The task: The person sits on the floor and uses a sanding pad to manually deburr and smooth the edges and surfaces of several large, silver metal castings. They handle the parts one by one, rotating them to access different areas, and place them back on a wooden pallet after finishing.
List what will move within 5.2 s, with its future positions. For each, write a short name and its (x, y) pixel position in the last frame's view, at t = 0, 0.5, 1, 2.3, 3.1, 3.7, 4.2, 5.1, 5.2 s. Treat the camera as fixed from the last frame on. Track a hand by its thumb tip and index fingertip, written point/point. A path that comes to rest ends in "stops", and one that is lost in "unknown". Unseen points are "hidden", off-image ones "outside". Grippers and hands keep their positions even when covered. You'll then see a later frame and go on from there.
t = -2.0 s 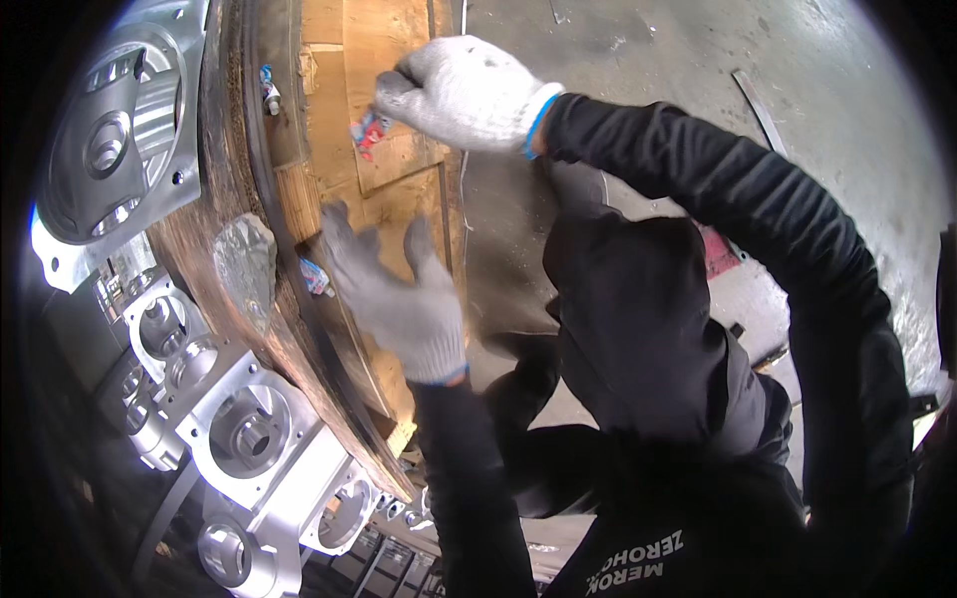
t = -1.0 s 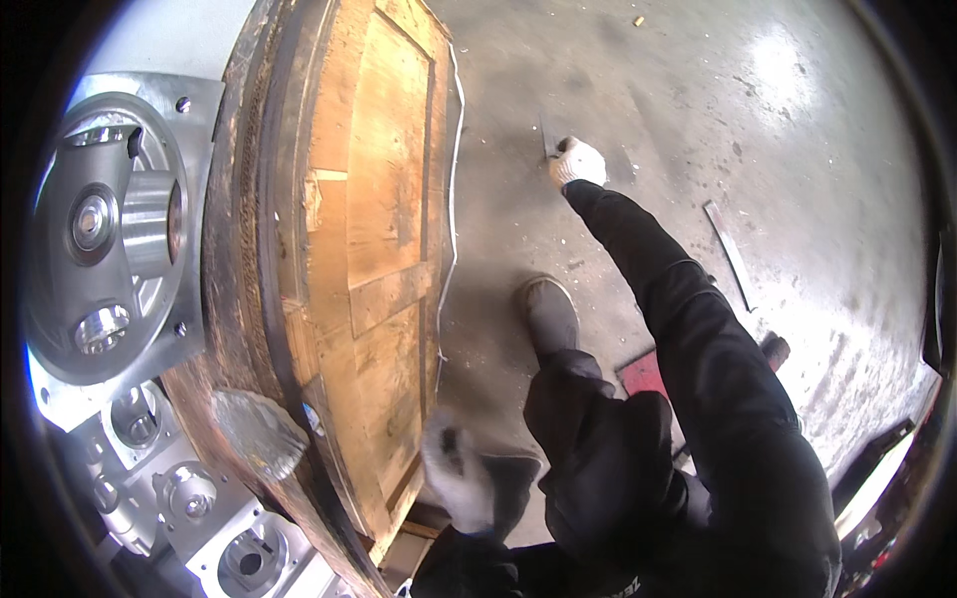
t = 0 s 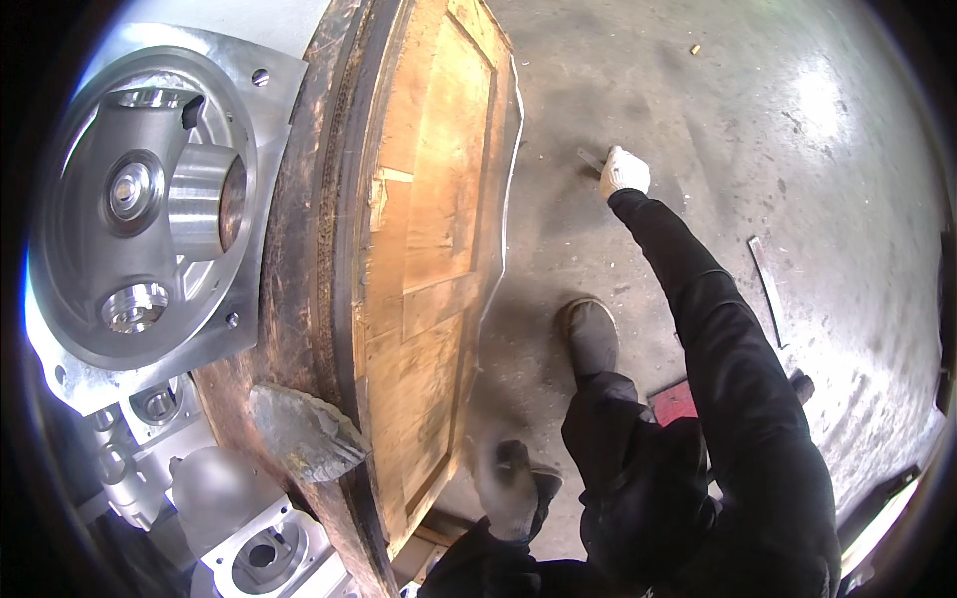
thin flat metal blade: (591, 158) (593, 225) (687, 273) outside outside outside outside outside outside
triangular gray putty mixing plate: (307, 434) (307, 434) (302, 416) outside outside outside stops
left hand: (517, 449)/(503, 429) (478, 460)/(471, 435) (345, 357)/(373, 324) outside/(459, 592) outside outside outside outside outside
right hand: (609, 162)/(613, 163) (612, 226)/(614, 218) (695, 242)/(682, 229) outside outside outside outside outside outside

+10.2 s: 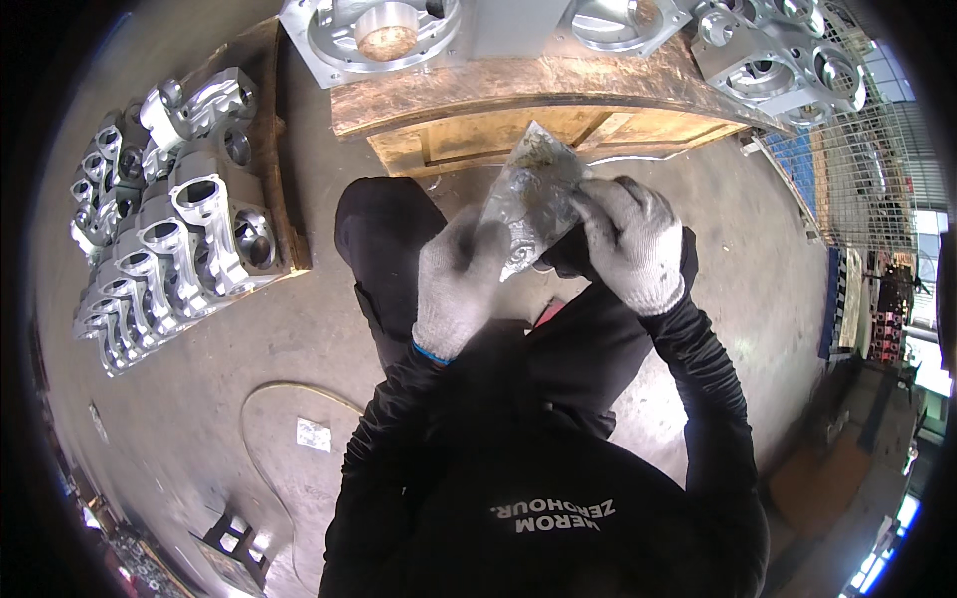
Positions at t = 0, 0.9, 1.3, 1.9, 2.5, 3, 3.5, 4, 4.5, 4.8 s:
thin flat metal blade: (564, 190) (560, 187) (553, 196) (557, 197) (556, 201) (560, 183) (548, 194) (556, 198) (544, 186) (543, 186)

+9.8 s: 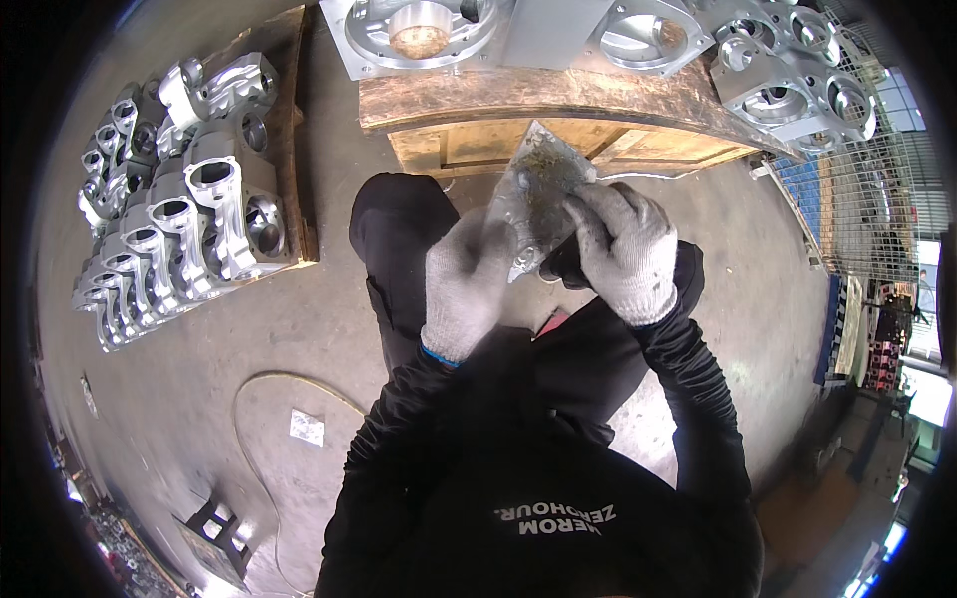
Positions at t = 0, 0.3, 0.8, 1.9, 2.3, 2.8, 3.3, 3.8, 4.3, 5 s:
thin flat metal blade: (558, 194) (559, 198) (572, 194) (584, 194) (579, 193) (569, 195) (609, 172) (718, 160) (734, 149) (726, 127)
triangular gray putty mixing plate: (537, 194) (537, 195) (537, 192) (554, 191) (555, 190) (556, 190) (575, 177) (689, 142) (694, 116) (695, 105)
left hand: (509, 226)/(515, 221) (506, 226)/(514, 219) (511, 226)/(517, 221) (518, 218)/(528, 218) (522, 222)/(529, 217) (529, 219)/(535, 215) (542, 203)/(550, 206) (662, 166)/(664, 161) (671, 140)/(675, 135) (596, 149)/(602, 143)
right hand: (580, 207)/(584, 193) (579, 209)/(584, 194) (591, 205)/(593, 195) (599, 209)/(604, 194) (591, 214)/(595, 202) (587, 214)/(590, 205) (631, 193)/(613, 188) (730, 190)/(715, 184) (740, 169)/(728, 171) (735, 140)/(726, 138)

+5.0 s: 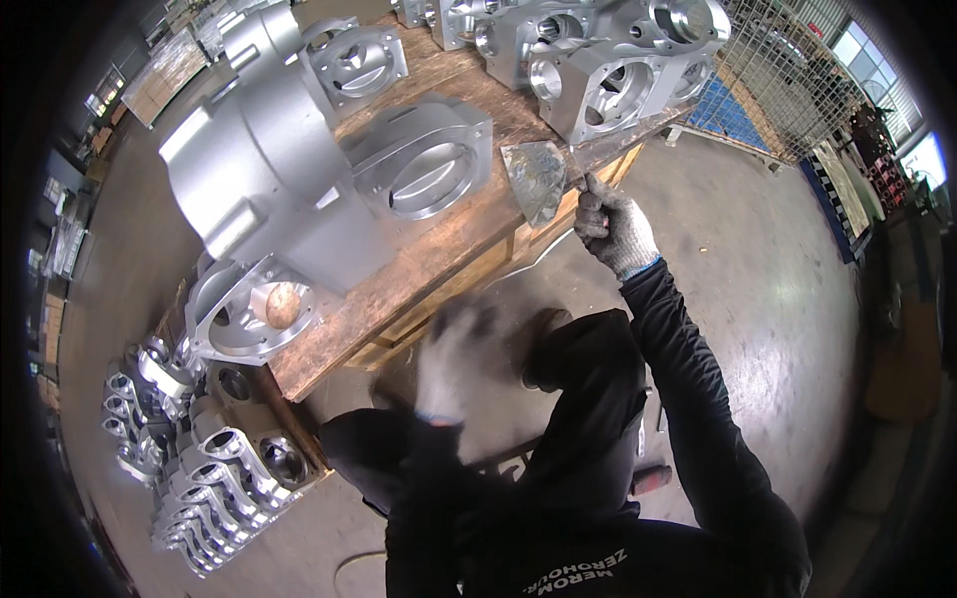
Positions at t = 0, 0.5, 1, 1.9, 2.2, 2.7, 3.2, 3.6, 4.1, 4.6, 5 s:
thin flat metal blade: (576, 173) hidden hidden hidden hidden hidden (256, 124) (218, 291) (258, 297) (252, 300) (259, 296)
large silver metal casting: (321, 209) (321, 209) (337, 214) (342, 264) (310, 248) (289, 251) (252, 307) (240, 350) (239, 360) stops
left hand: (459, 314)/(466, 298) (215, 365)/(205, 354) (232, 346)/(235, 324) (245, 413)/(242, 400) (242, 393)/(236, 388) (257, 400)/(254, 386) (251, 395)/(262, 387) (247, 412)/(258, 394) (256, 420)/(259, 401) (267, 420)/(265, 403) (265, 426)/(265, 404)
right hand: (593, 178)/(584, 185) (539, 89)/(522, 95) (538, 84)/(528, 82) (475, 50)/(488, 65) (424, 41)/(442, 55) (361, 44)/(374, 50) (286, 137)/(289, 153) (236, 288)/(223, 273) (284, 286)/(265, 282) (275, 283)/(254, 282) (276, 281)/(263, 273)

